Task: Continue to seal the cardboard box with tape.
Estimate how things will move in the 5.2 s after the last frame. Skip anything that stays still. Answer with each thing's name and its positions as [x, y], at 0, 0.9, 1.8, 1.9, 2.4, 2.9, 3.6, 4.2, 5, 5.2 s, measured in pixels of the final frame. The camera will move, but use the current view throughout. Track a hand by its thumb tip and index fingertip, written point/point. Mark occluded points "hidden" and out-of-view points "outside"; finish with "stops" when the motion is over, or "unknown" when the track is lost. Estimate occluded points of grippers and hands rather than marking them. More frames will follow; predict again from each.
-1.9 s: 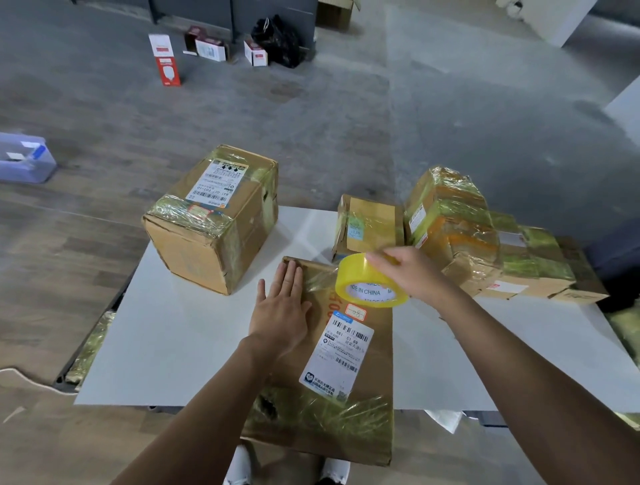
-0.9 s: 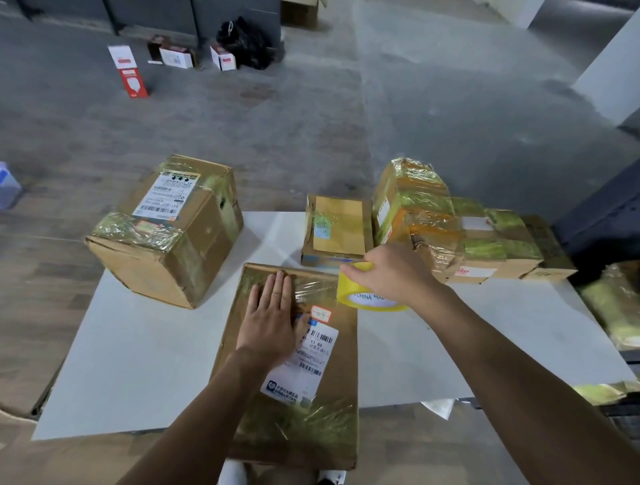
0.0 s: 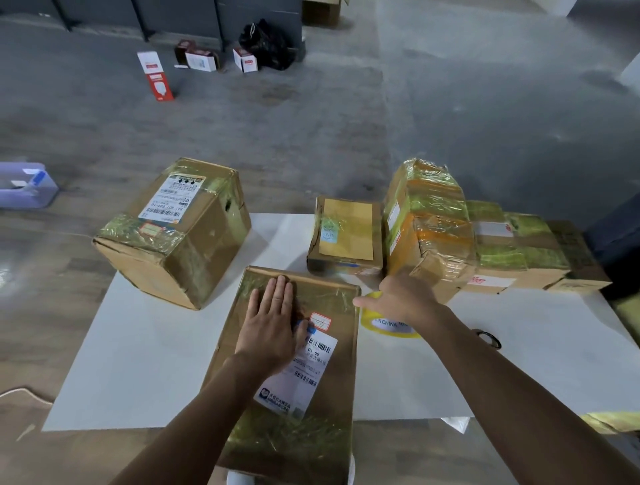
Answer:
cardboard box with red printed characters: [290, 375] [269, 367] [209, 348] [210, 348] [296, 355] [287, 353] [284, 357] [282, 358] [279, 351] [276, 354]
roll of yellow packing tape: [390, 317] [386, 319] [330, 279] [327, 277] [286, 242] [309, 248] [353, 255] [389, 279] [381, 291] [376, 290]
left hand: [306, 317]/[287, 279] [338, 333]/[336, 282] [277, 298]/[285, 255] [274, 296]/[282, 251] [261, 277]/[273, 249] [253, 283]/[257, 236] [304, 268]/[283, 232] [318, 282]/[301, 235] [353, 300]/[335, 252] [341, 294]/[317, 245]
right hand: [353, 297]/[390, 305] [357, 281]/[386, 305] [304, 245]/[336, 251] [305, 241]/[338, 248] [268, 205]/[305, 227] [281, 210]/[314, 223] [326, 218]/[362, 238] [352, 248]/[395, 256] [343, 261]/[378, 274] [341, 259]/[378, 275]

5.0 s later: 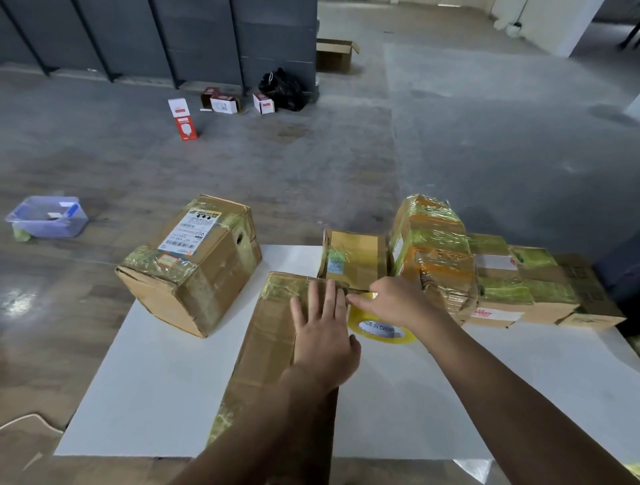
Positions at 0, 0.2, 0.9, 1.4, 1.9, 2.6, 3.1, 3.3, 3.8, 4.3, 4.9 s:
cardboard box with red printed characters: [282, 380] [279, 383] [260, 394] [267, 402] [276, 418] [280, 413] [285, 413] stops
roll of yellow packing tape: [381, 322] [376, 321] [305, 290] [275, 295] [254, 309] [283, 322] [308, 325] [306, 325] [342, 325] [355, 328] [385, 340]
left hand: [355, 330]/[338, 284] [342, 324]/[321, 276] [260, 307]/[252, 278] [239, 317]/[248, 286] [241, 344]/[242, 309] [248, 350]/[254, 312] [260, 344]/[254, 312] [281, 345]/[274, 312] [283, 341]/[274, 309] [314, 351]/[301, 315] [315, 352]/[303, 312]
right hand: [345, 292]/[379, 305] [343, 291]/[378, 306] [283, 267]/[311, 269] [240, 276]/[272, 280] [242, 277]/[268, 294] [271, 286]/[301, 301] [294, 289]/[326, 303] [291, 289]/[320, 305] [324, 286]/[358, 302] [326, 299]/[355, 311] [348, 324]/[382, 330]

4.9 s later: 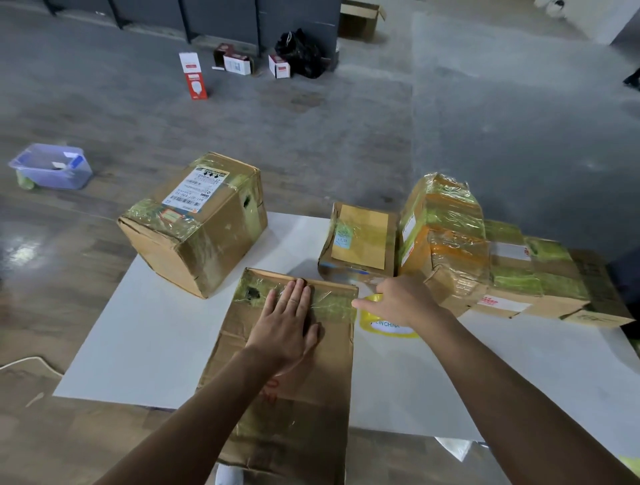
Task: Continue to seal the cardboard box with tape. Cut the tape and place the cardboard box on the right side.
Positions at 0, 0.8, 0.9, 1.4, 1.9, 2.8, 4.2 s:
cardboard box with red printed characters: [285, 378] [280, 375] [277, 376] [250, 368] [246, 361] [257, 369] [246, 364]
roll of yellow packing tape: [388, 317] [384, 326] [384, 326] [373, 351] [367, 353] [400, 367] [377, 348]
black-handled scissors: [479, 361] [479, 361] [479, 361] [479, 361] [479, 361] [479, 361] [422, 342]
left hand: [316, 322]/[307, 281] [307, 309]/[280, 278] [334, 313]/[303, 282] [335, 354]/[359, 314] [336, 348]/[361, 314] [388, 384]/[390, 350] [406, 351]/[406, 348]
right hand: [352, 298]/[386, 307] [345, 302]/[374, 307] [344, 301]/[372, 301] [371, 319]/[376, 324] [371, 319]/[374, 319] [398, 331]/[394, 344] [436, 356]/[428, 343]

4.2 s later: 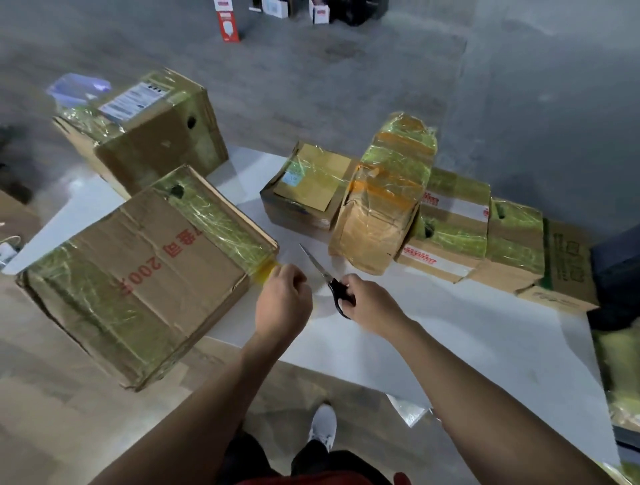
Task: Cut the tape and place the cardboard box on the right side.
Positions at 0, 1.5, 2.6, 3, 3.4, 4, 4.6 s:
roll of yellow packing tape: [268, 274] [239, 317] [236, 319] [238, 321] [257, 322] [331, 304] [320, 308]
black-handled scissors: [331, 283] [292, 261] [267, 263] [268, 264] [295, 277] [365, 301] [340, 271]
left hand: [298, 283]/[300, 281] [234, 302]/[231, 298] [232, 306]/[230, 299] [234, 310]/[231, 299] [251, 307]/[245, 307] [308, 296]/[312, 301] [295, 294]/[299, 292]
right hand: [343, 299]/[342, 287] [296, 274]/[291, 264] [272, 272]/[266, 264] [280, 271]/[271, 265] [303, 291]/[302, 278] [372, 314]/[381, 306] [337, 284]/[339, 281]

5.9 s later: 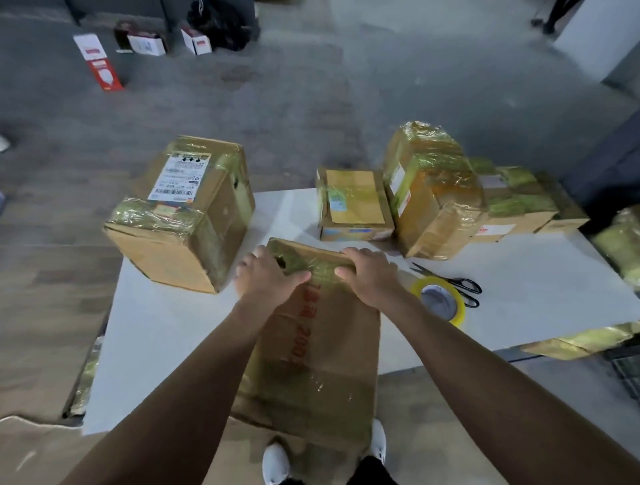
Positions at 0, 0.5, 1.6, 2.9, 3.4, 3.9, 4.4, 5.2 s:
cardboard box with red printed characters: [312, 342] [322, 354] [349, 357] [341, 355] [338, 341] [346, 342] [370, 333] [333, 341]
left hand: [309, 272]/[258, 246] [292, 277]/[258, 279] [337, 231]/[330, 230] [300, 250]/[297, 243] [287, 255]/[295, 250] [289, 253]/[308, 265] [311, 244]/[322, 266] [292, 248]/[255, 245]
right hand: [338, 264]/[343, 251] [331, 261]/[346, 249] [347, 224]/[335, 215] [340, 242]/[343, 261] [355, 223]/[357, 243] [361, 244]/[342, 258] [385, 227]/[360, 258] [334, 250]/[349, 255]

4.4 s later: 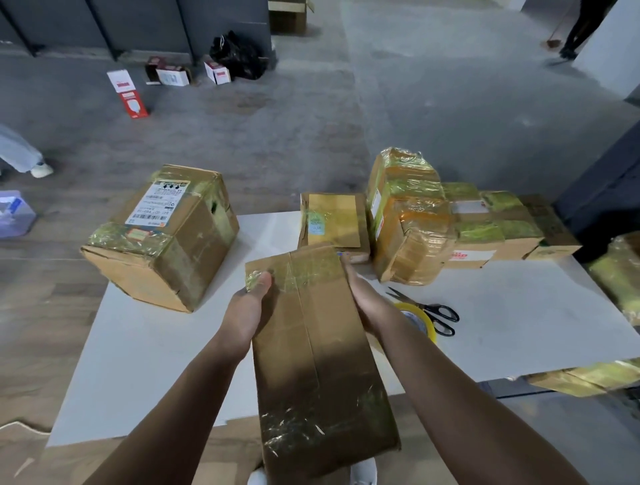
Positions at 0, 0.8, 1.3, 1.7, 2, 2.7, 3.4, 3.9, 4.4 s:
cardboard box with red printed characters: [318, 360] [287, 366] [274, 367] [250, 362] [227, 355] [253, 297] [261, 238] [263, 209] [247, 200]
left hand: [266, 269]/[281, 291] [239, 274]/[215, 269] [219, 271]/[207, 271] [218, 269]/[212, 285] [202, 262]/[196, 270] [208, 251]/[212, 240] [234, 228]/[223, 239] [238, 195]/[231, 198] [204, 180]/[212, 190]
right hand: [341, 253]/[318, 283] [295, 275]/[319, 279] [317, 280]/[315, 297] [305, 279]/[308, 290] [235, 256]/[255, 272] [279, 225]/[279, 247] [294, 186]/[292, 206] [286, 185]/[299, 174] [242, 183]/[254, 169]

